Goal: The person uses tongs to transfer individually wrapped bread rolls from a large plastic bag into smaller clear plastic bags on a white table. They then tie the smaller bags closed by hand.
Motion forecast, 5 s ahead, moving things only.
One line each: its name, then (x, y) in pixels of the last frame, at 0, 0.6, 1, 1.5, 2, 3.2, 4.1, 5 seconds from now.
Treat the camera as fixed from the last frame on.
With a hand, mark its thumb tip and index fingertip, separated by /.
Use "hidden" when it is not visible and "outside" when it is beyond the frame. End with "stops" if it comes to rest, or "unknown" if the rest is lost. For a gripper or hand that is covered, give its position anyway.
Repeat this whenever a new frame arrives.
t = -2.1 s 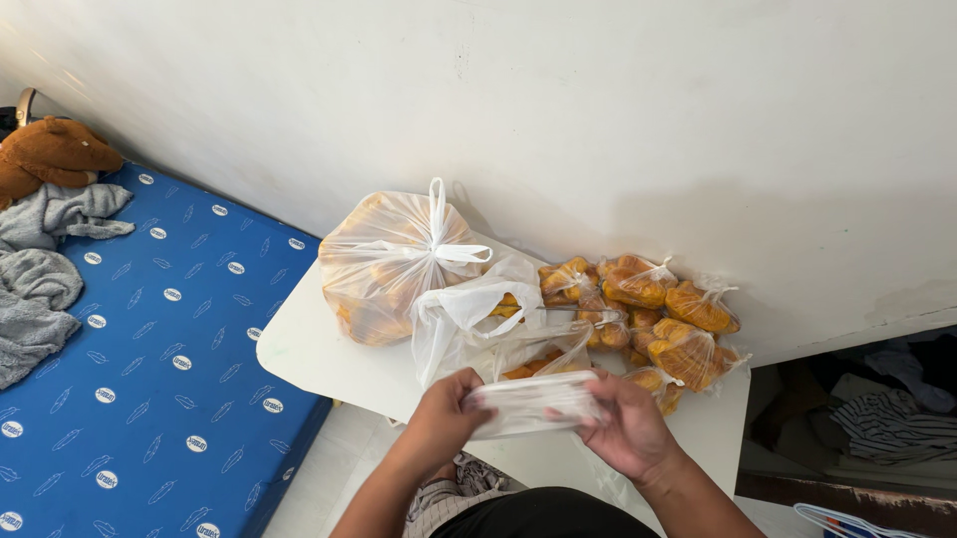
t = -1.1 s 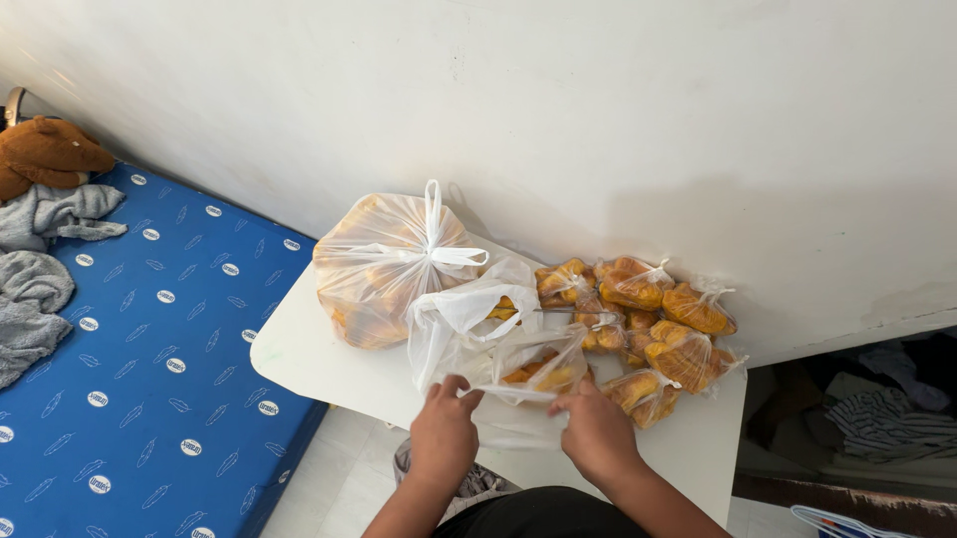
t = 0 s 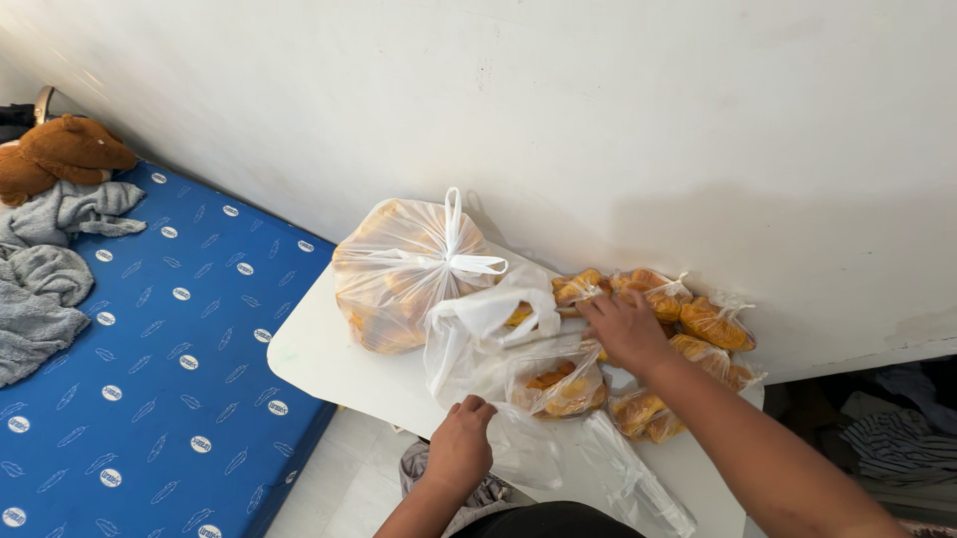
small clear plastic bag: (520, 447) (520, 450) (520, 458) (518, 458) (524, 456) (511, 440) (504, 431) (505, 431)
metal tongs: (568, 312) (567, 303) (548, 306) (554, 311) (581, 304) (557, 439) (557, 267) (528, 286)
left hand: (474, 440)/(492, 414) (475, 443)/(495, 414) (478, 451)/(492, 439) (478, 453)/(493, 433) (488, 452)/(499, 426) (475, 447)/(495, 394) (480, 432)/(489, 375) (482, 431)/(489, 376)
right hand: (593, 332)/(579, 306) (600, 297)/(591, 280) (582, 299)/(568, 285) (598, 305)/(585, 291) (603, 320)/(605, 297) (576, 455)/(580, 433) (585, 279)/(588, 268) (555, 278)/(554, 279)

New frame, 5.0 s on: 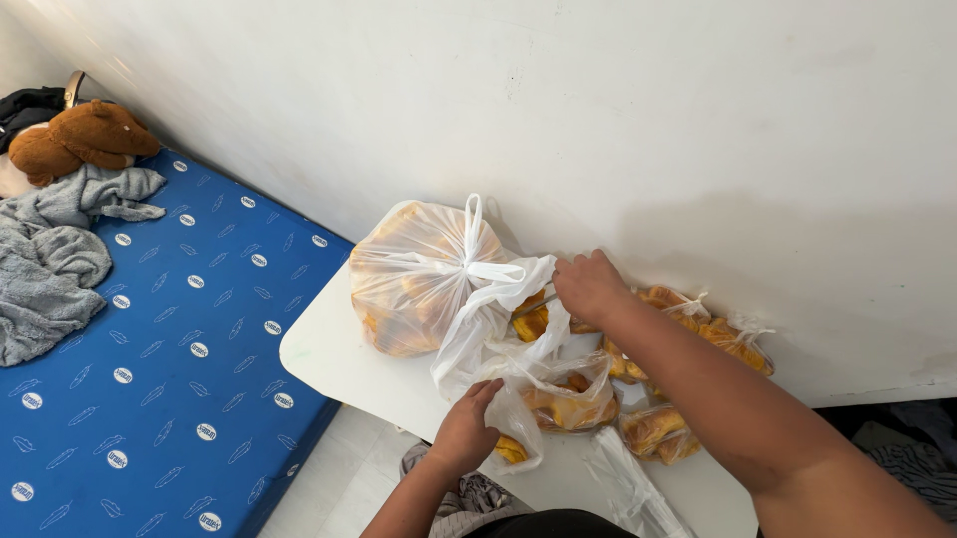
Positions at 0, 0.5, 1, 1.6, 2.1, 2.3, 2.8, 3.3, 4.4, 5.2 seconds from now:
metal tongs: (544, 293) (586, 297) (576, 300) (573, 396) (549, 426) (555, 441) (573, 425) (579, 340) (582, 352) (578, 356)
open white plastic carrier bag: (501, 320) (521, 326) (515, 326) (520, 328) (520, 328) (520, 328) (520, 328) (520, 328) (527, 329) (528, 340)
golden bread roll with browned side: hidden hidden (549, 324) (497, 393) (500, 408) (501, 429) (508, 433) stops
left hand: (490, 433)/(500, 379) (492, 437)/(501, 383) (492, 436)/(501, 383) (477, 448)/(483, 388) (477, 442)/(482, 381) (479, 440)/(491, 379) (488, 434)/(497, 375) stops
right hand: (572, 287)/(570, 288) (604, 299)/(612, 299) (617, 302)/(619, 306) (602, 410)/(596, 396) (580, 452)/(585, 425) (583, 461)/(585, 436) (609, 446)/(611, 416) (600, 358)/(614, 359) (602, 367)/(617, 368) (612, 373)/(621, 337)

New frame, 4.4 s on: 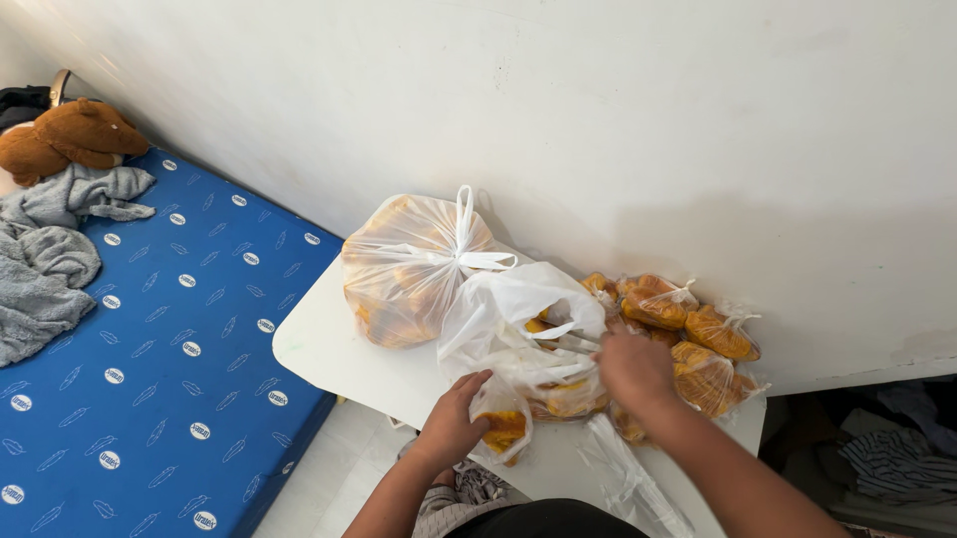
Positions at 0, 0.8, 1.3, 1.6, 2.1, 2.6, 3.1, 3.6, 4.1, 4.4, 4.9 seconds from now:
metal tongs: (573, 341) (569, 345) (568, 353) (578, 338) (600, 312) (613, 303) (625, 307) (644, 341) (558, 421) stops
open white plastic carrier bag: (517, 320) (519, 330) (515, 335) (518, 324) (531, 302) (553, 298) (539, 303) stops
long golden bread roll: hidden hidden hidden hidden hidden (555, 287) (551, 284) (558, 323) (495, 372) (489, 399) (506, 427)
left hand: (485, 426)/(490, 371) (480, 425)/(488, 370) (479, 425)/(488, 372) (478, 425)/(484, 372) (505, 390)/(492, 365) (482, 301)/(487, 287) (489, 316)/(493, 301) (473, 316)/(465, 312) (474, 421)/(476, 391) (463, 419)/(465, 368) (491, 435)/(521, 385)
right hand: (593, 356)/(608, 356) (603, 360)/(611, 325) (586, 359)/(608, 355) (590, 345)/(611, 344) (626, 316)/(647, 322) (647, 310)/(654, 313) (660, 318)/(669, 321) (679, 347)/(679, 342) (584, 445)/(581, 425) (586, 445)/(586, 414) (589, 441)/(587, 413)

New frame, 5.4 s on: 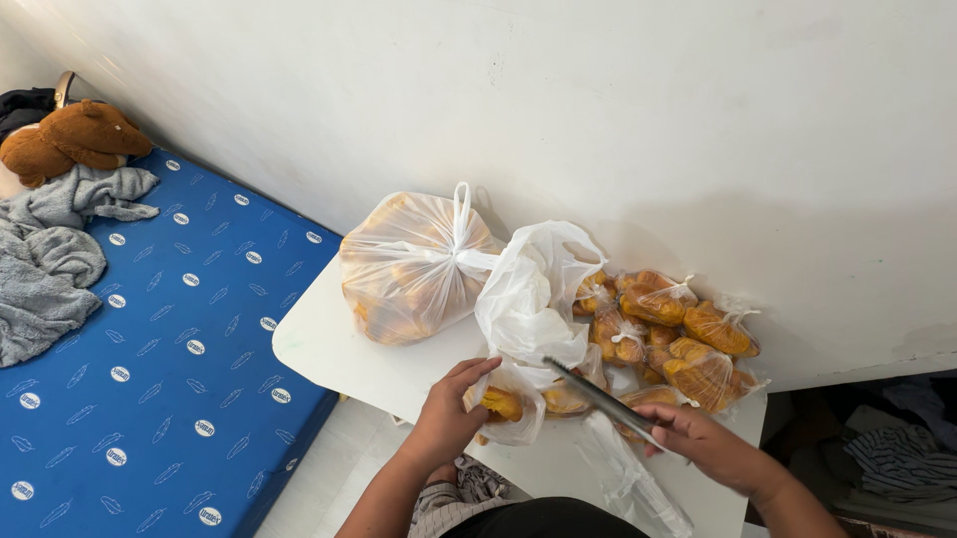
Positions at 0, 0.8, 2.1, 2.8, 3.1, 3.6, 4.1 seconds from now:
small clear plastic bag: (505, 408) (531, 420) (549, 425) stops
metal tongs: (610, 405) (625, 363) (536, 366) (550, 317) (546, 320) (613, 334) (649, 328)
open white plastic carrier bag: (537, 299) (537, 299) (525, 313) (499, 332) (491, 338) (513, 347) (538, 305)
long golden bread roll: (502, 403) (522, 417) (544, 429) stops
left hand: (480, 415)/(502, 358) (498, 425)/(515, 364) (488, 333)/(497, 324) (460, 349)/(465, 342) (454, 351)/(459, 344) (452, 334)/(462, 327) (474, 294)/(487, 286)
right hand: (645, 429)/(629, 421) (570, 420)/(590, 414) (570, 381)/(564, 370) (566, 336)/(575, 316) (555, 330)/(565, 319) (634, 345)/(625, 321) (678, 345)/(665, 326)

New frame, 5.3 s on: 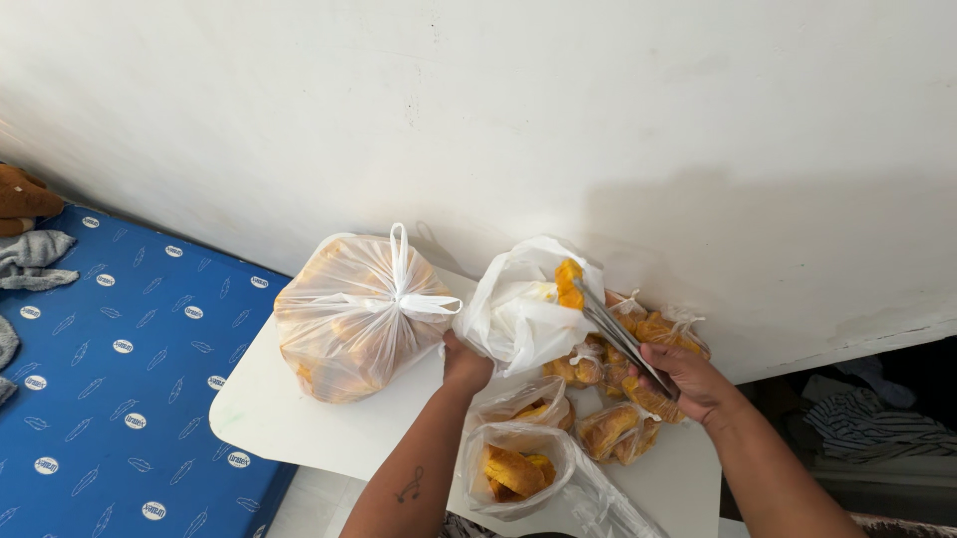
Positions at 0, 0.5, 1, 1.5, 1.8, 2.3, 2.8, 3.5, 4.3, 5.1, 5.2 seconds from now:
metal tongs: (625, 341) (554, 347) (544, 361) (521, 339) (515, 334) (553, 326) (626, 329) (569, 456) (545, 479) (555, 354) (530, 338)
open white plastic carrier bag: (526, 305) (505, 319) (503, 329) (503, 327) (500, 325) (500, 315) stops
yellow-orange bread roll: (570, 284) (509, 325) (502, 347) (501, 343) (493, 340) (499, 325) (566, 293) (505, 467) (499, 479) stops
left hand: (498, 348)/(450, 330) (468, 350)/(452, 330) (471, 366)/(459, 342) (471, 371)/(456, 343) (471, 373)/(455, 343) (471, 371)/(446, 337) (475, 367)/(457, 345) (474, 499)/(492, 430) (482, 497)/(495, 424) (473, 497)/(490, 435) (475, 494)/(493, 438)
right hand: (645, 346)/(633, 357) (583, 366)/(583, 365) (572, 381)/(581, 360) (544, 347)/(559, 350) (527, 344)/(538, 339) (578, 342)/(576, 321) (646, 361)/(647, 337) (609, 466)/(607, 439) (581, 487)/(579, 469) (595, 381)/(597, 340) (555, 358)/(560, 317)

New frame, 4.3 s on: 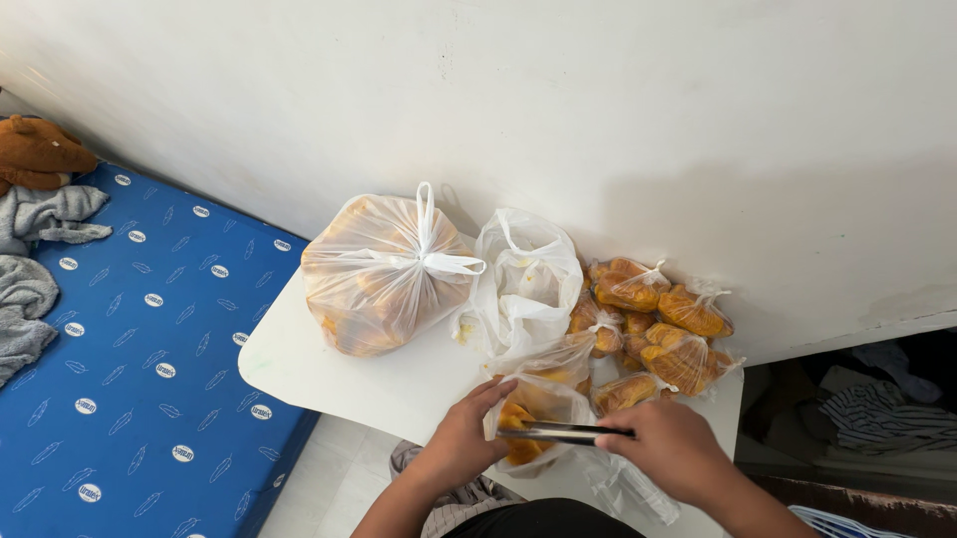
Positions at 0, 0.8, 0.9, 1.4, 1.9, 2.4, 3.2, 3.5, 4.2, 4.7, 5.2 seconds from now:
small clear plastic bag: (535, 424) (523, 424) (524, 426) (520, 428) (524, 421) (548, 432) (562, 447) (556, 450) (556, 452) (551, 450) (557, 457)
metal tongs: (565, 432) (579, 312) (554, 296) (539, 290) (550, 302) stops
yellow-orange bread roll: (519, 432) (517, 432) (517, 432) (517, 432) (518, 429) (548, 445) (559, 474) (550, 499) (551, 503) (549, 505) (557, 513)
left hand: (501, 448)/(515, 381) (493, 448)/(510, 392) (495, 446)/(513, 395) (495, 442)/(513, 394) (494, 429)/(508, 386) (483, 414)/(500, 401) (540, 459)/(542, 357) (567, 533)/(593, 450) (584, 461)/(603, 454) (578, 455)/(600, 434) (594, 496)/(590, 456)
right hand: (600, 442)/(597, 427) (617, 340)/(620, 302) (577, 318)/(583, 279) (573, 301)/(566, 275) (554, 476)/(554, 445) (599, 430)/(611, 425) (568, 457)/(595, 459) (576, 444)/(571, 450) (622, 371)/(580, 371) (588, 415)/(566, 418) (574, 390)/(550, 406)

